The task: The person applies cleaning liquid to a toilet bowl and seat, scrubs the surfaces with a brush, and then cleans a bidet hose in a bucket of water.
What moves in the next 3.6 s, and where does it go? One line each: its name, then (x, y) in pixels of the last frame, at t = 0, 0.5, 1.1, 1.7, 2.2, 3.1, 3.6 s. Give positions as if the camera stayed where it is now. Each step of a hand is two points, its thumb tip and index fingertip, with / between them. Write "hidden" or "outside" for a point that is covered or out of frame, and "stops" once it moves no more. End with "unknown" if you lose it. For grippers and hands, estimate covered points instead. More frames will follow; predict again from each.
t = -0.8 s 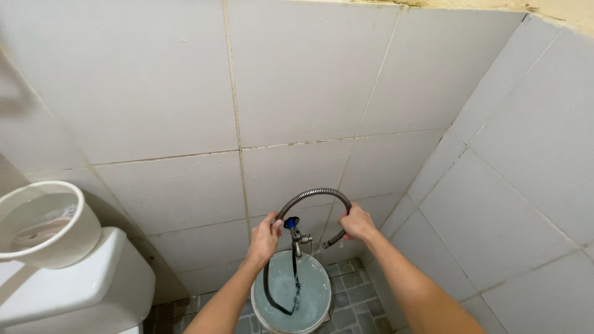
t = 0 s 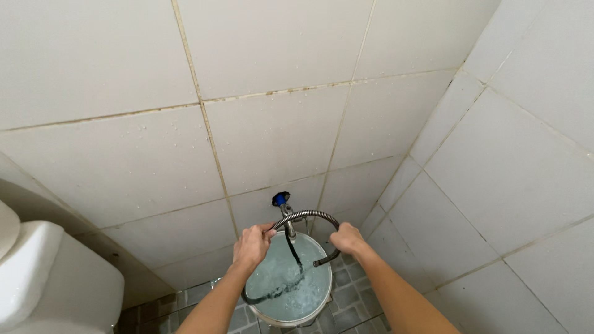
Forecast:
metal bidet hose: (293, 215) (297, 230) (302, 253) (307, 273) (281, 263) stops
left hand: (273, 232)/(274, 224) (283, 239)/(286, 232) (285, 262)/(289, 254) (296, 273)/(294, 255) (298, 278)/(294, 273) (268, 263)/(263, 258) (253, 251)/(248, 246)
right hand: (334, 236)/(341, 234) (329, 253)/(337, 235) (326, 283)/(328, 280) (324, 276)/(321, 271) (317, 272)/(313, 273) (315, 237)/(314, 237) (310, 233)/(311, 222)

